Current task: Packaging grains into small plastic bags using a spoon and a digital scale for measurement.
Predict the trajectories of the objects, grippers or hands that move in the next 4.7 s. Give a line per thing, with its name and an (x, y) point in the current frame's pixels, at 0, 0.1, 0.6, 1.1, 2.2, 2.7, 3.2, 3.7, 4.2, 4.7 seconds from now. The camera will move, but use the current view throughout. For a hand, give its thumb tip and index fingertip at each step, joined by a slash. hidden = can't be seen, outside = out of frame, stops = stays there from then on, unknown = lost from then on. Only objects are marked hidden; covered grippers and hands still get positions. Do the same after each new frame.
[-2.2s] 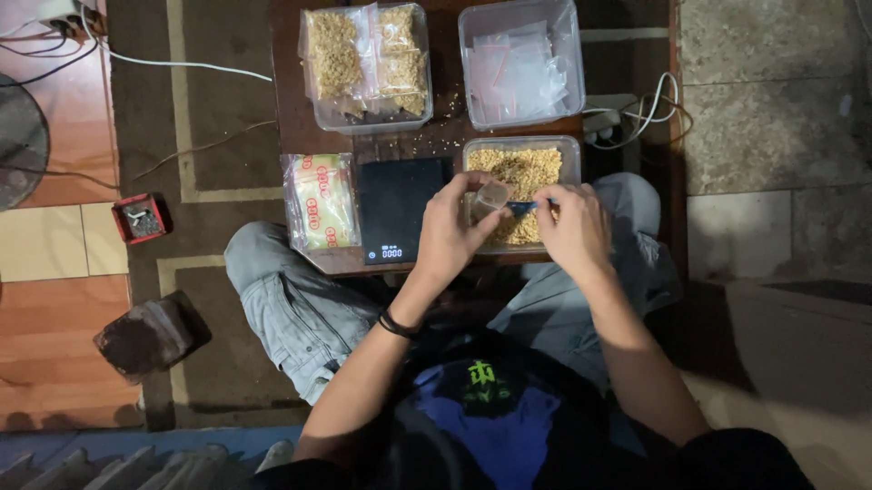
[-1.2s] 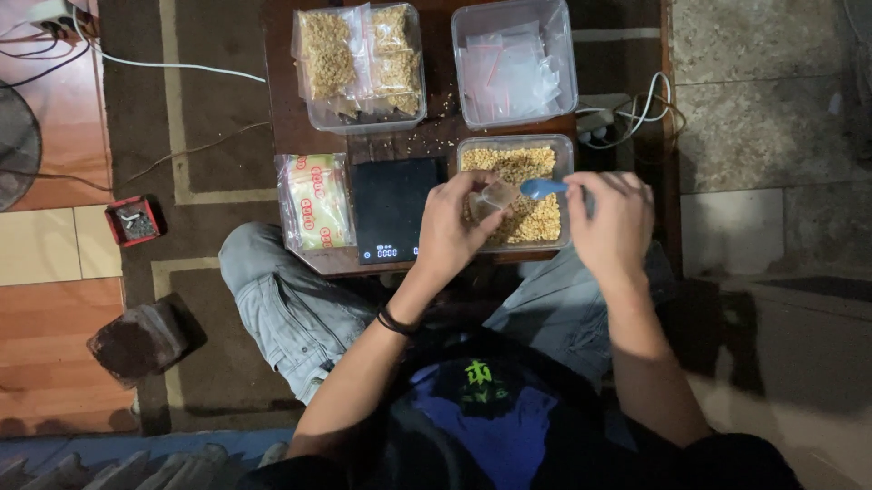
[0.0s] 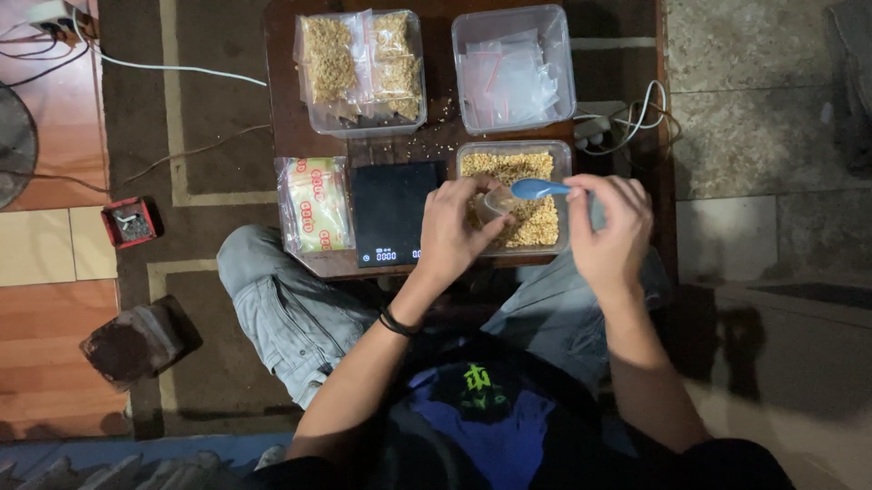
blue plastic spoon: (548, 188) (550, 190) (538, 198) (549, 196) (532, 206) (554, 183) (544, 195) (545, 194) (551, 184) (529, 202)
right hand: (578, 189)/(565, 185) (580, 190)/(566, 188) (553, 199)/(548, 198) (571, 197)/(564, 197) (544, 204)/(540, 203) (580, 181)/(570, 182) (562, 196)/(560, 195) (563, 197)/(556, 195) (579, 186)/(567, 183) (541, 201)/(537, 200)

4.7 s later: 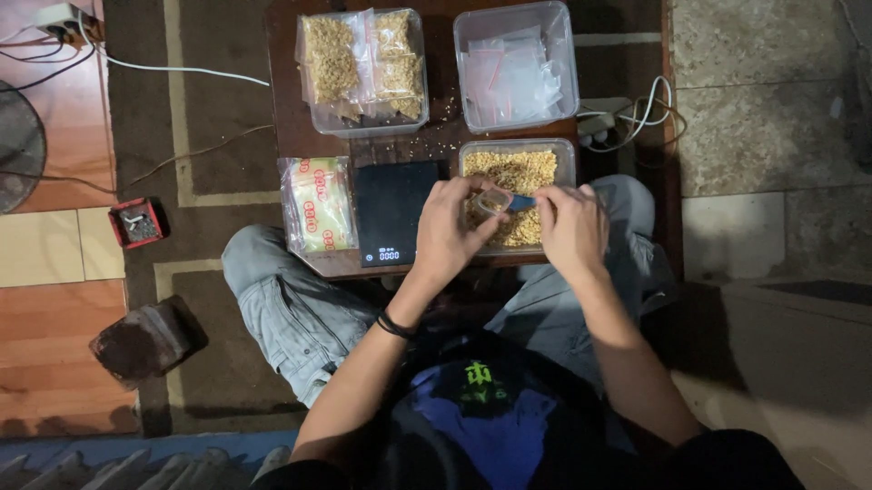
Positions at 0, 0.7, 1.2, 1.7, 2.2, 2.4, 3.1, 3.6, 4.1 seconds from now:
blue plastic spoon: (529, 201) (541, 191) (529, 204) (554, 183) (558, 183) (546, 186) (553, 186) (552, 189) (544, 191)
right hand: (540, 200)/(537, 199) (565, 195)/(552, 186) (541, 202)/(540, 203) (579, 184)/(568, 183) (578, 187)/(574, 185) (558, 195)/(556, 190) (576, 195)/(567, 188) (569, 196)/(567, 193) (558, 196)/(548, 190)

